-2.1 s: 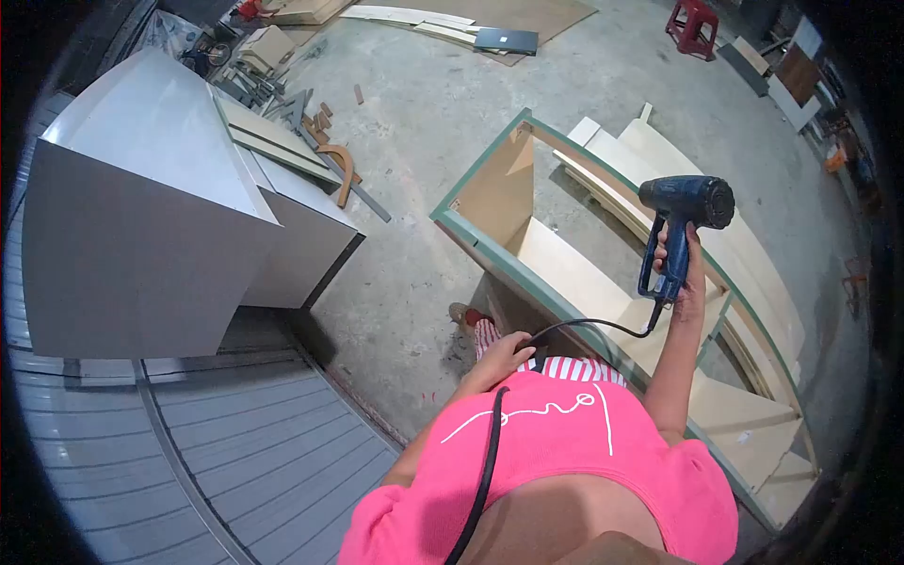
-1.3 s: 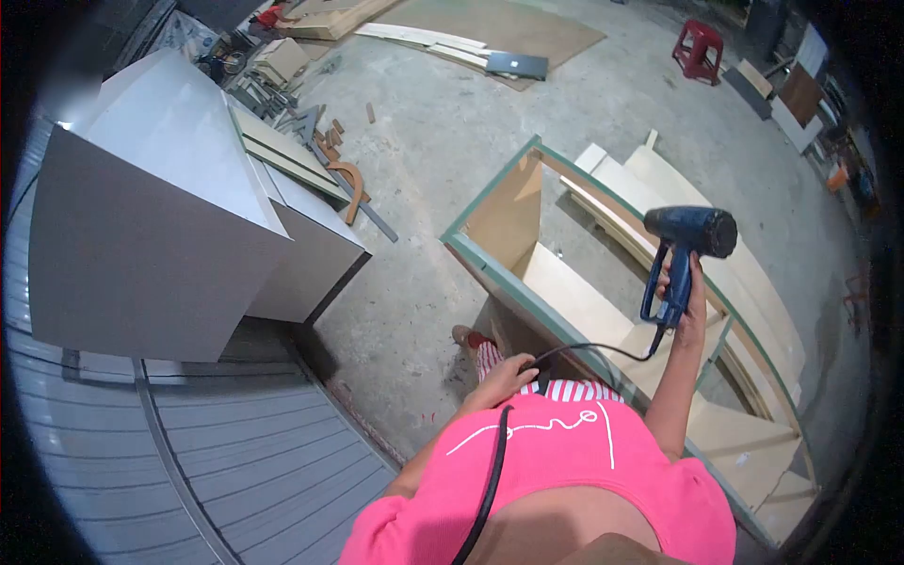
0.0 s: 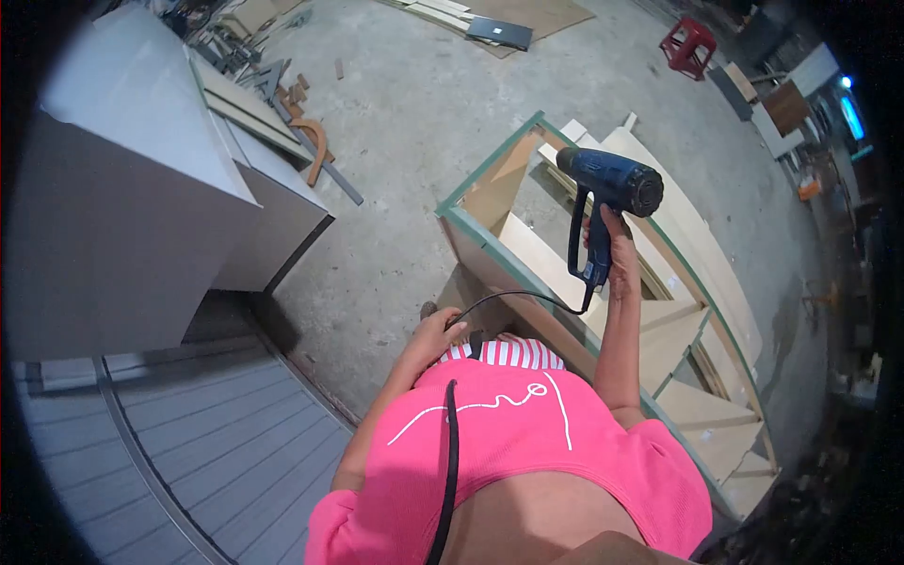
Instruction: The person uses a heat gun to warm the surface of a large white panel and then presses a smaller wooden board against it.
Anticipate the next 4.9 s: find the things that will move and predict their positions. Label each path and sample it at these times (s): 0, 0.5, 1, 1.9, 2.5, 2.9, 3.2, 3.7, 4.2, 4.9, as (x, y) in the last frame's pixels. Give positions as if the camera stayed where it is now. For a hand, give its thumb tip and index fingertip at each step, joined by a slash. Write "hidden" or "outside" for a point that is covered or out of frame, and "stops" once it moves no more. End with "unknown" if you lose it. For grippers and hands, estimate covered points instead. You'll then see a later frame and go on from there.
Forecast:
blue corded heat gun: (606, 192) (559, 154) (554, 148) (527, 197) (519, 198) (523, 198) (523, 198) (363, 168) (273, 143) (248, 107)
left hand: (462, 325)/(457, 313) (441, 322)/(433, 310) (442, 317)/(433, 308) (439, 319)/(434, 310) (434, 317)/(428, 307) (438, 315)/(432, 306) (437, 310)/(430, 301) (326, 286)/(323, 279) (286, 261)/(286, 261) (278, 189)/(278, 193)
right hand: (604, 207)/(595, 211) (555, 160)/(554, 173) (551, 153)/(549, 165) (543, 202)/(524, 214) (538, 203)/(520, 216) (543, 204)/(522, 216) (544, 208)/(522, 217) (381, 180)/(364, 188) (283, 142)/(277, 159) (259, 98)/(257, 118)

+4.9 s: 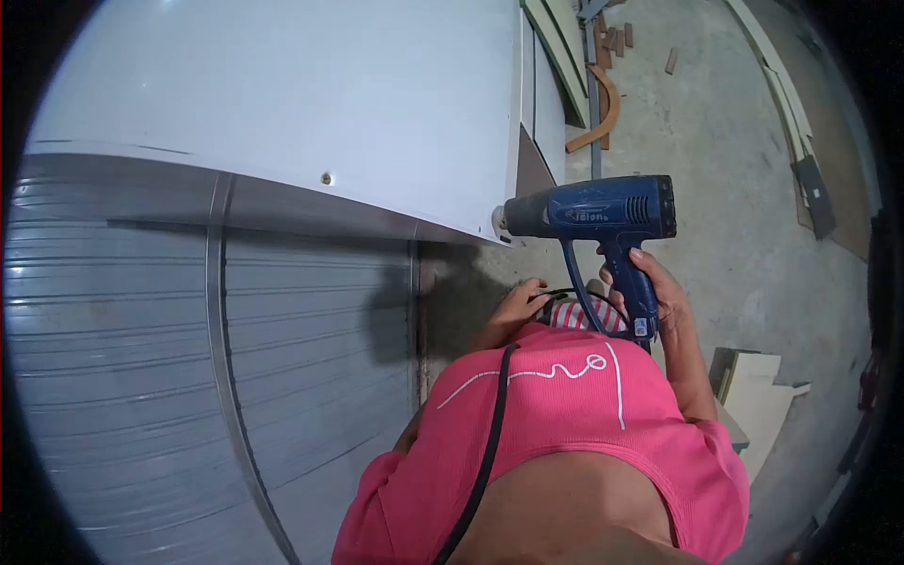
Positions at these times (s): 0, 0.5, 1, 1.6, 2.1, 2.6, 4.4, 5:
blue corded heat gun: (610, 223) (597, 214) (600, 224) (597, 227) (602, 176) (574, 151) hidden hidden
left hand: (548, 297)/(544, 286) (551, 286)/(548, 278) (559, 298)/(559, 294) (561, 300)/(561, 291) (544, 297)/(545, 290) (541, 296)/(545, 292) (516, 242)/(519, 231) (568, 165)/(564, 162)
right hand: (635, 247)/(605, 251) (621, 236)/(598, 244) (632, 244)/(598, 251) (634, 250)/(597, 256) (675, 267)/(585, 206) (662, 247)/(556, 198) unknown

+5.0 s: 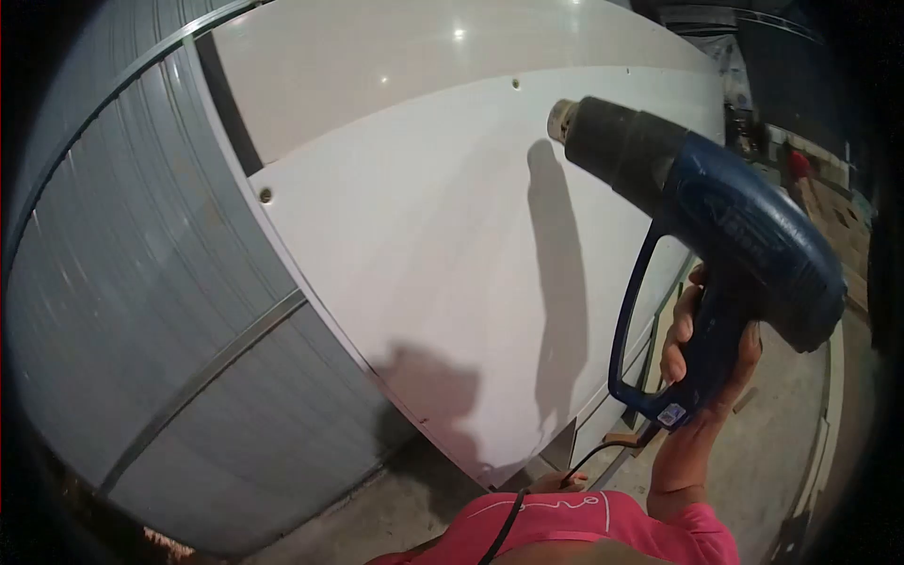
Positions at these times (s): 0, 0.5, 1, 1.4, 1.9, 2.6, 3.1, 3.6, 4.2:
blue corded heat gun: (727, 237) (697, 164) (741, 129) (752, 191) (742, 134) (753, 214) (701, 376) (673, 383) (673, 381)
left hand: (579, 476)/(580, 470) (607, 468)/(603, 463) (623, 473)/(618, 467) (615, 469)/(610, 464) (615, 471)/(611, 465) (623, 481)/(619, 478) (595, 508)/(582, 508) stops
right hand: (759, 317)/(691, 272) (739, 213)/(672, 201) (785, 184)/(722, 176) (764, 222)/(726, 207) (760, 154)/(729, 152) (769, 197)/(738, 191) (695, 396)/(694, 393) (672, 399)/(667, 401) (674, 395)/(668, 394)

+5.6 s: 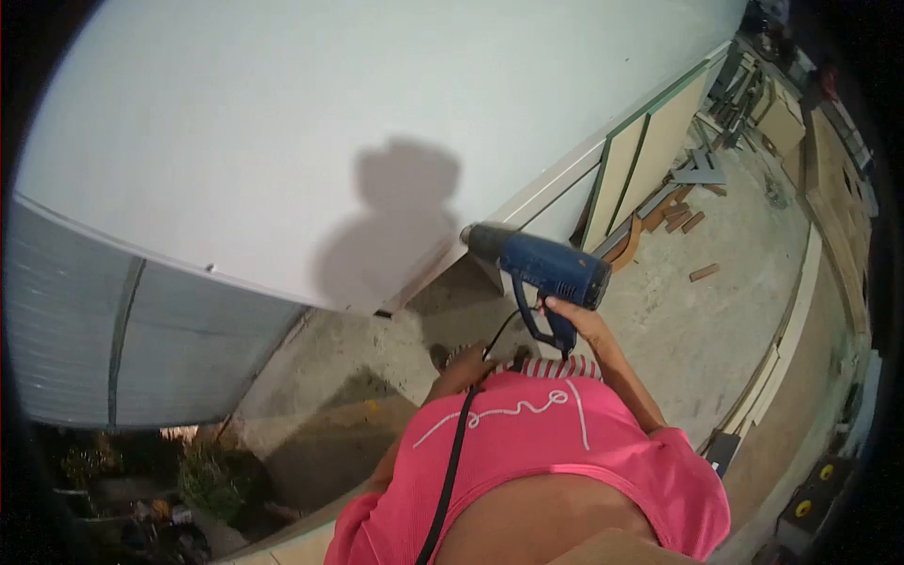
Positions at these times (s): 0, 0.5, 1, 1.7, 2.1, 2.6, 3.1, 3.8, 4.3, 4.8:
blue corded heat gun: (548, 273) (569, 260) (669, 193) (670, 158) (675, 156) (707, 130) (706, 127) (757, 62) (757, 31) hidden
left hand: (498, 361)/(488, 350) (496, 338)/(487, 325) (516, 303)/(511, 290) (603, 270)/(587, 267) (605, 272)/(587, 267) (611, 274)/(592, 265) (614, 279)/(597, 268) (627, 260)/(611, 249) (626, 253)/(611, 242) (627, 237)/(610, 230)
right hand: (549, 301)/(544, 297) (566, 290)/(561, 287) (662, 204)/(655, 208) (671, 169)/(663, 172) (677, 167)/(667, 168) (709, 148)/(697, 143) (708, 146)/(698, 139) (761, 86)/(743, 76) (768, 52)/(746, 41) unknown

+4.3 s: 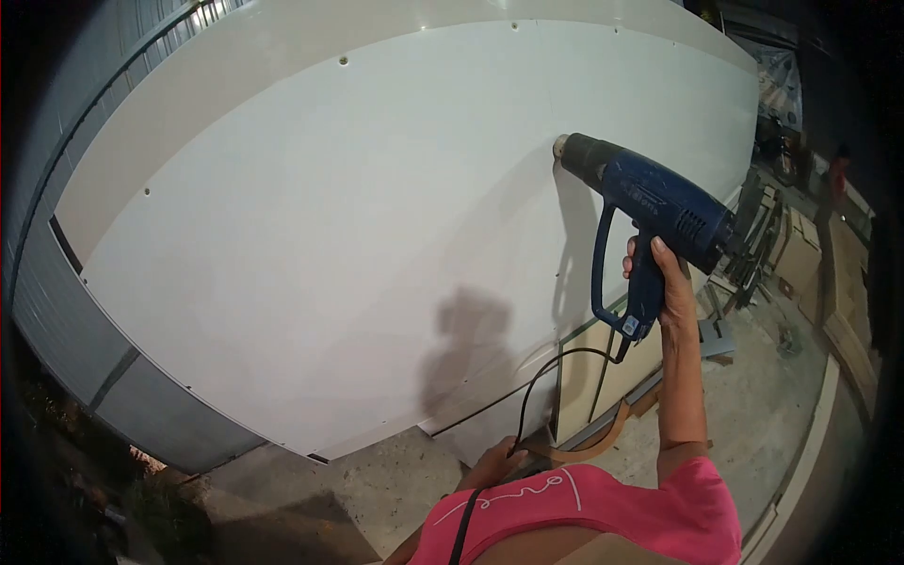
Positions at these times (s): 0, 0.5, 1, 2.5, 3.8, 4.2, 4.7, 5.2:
blue corded heat gun: (650, 212) (649, 124) (645, 86) (704, 54) (709, 224) (651, 337) (645, 331) (644, 331)
right hand: (655, 238)/(641, 229) (661, 158)/(641, 152) (654, 109)/(631, 112) (707, 58)/(688, 64) (706, 233)/(697, 234) (651, 341)/(645, 347) (647, 334)/(636, 339) (647, 336)/(636, 339)

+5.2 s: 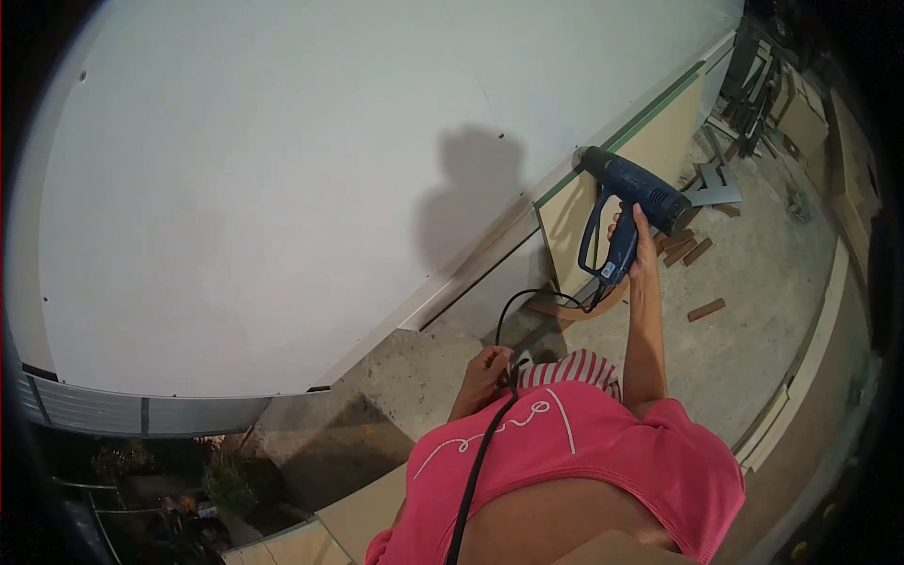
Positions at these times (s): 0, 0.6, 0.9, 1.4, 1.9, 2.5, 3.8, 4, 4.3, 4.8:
blue corded heat gun: (633, 199) (686, 260) (706, 250) (709, 148) (693, 127) (718, 96) hidden hidden hidden hidden
left hand: (505, 351)/(509, 353) (506, 380)/(511, 381) (521, 392)/(523, 393) (631, 297)/(627, 303) (629, 274)/(625, 277) (625, 254)/(621, 256) (666, 225)/(661, 226) (667, 228)/(662, 230) (670, 229)/(667, 231) (658, 234)/(657, 234)
right hand: (638, 206)/(624, 207) (690, 264)/(675, 260) (710, 259)/(694, 256) (713, 154)/(699, 156) (697, 132)/(686, 137) (723, 102)/(710, 107) unknown

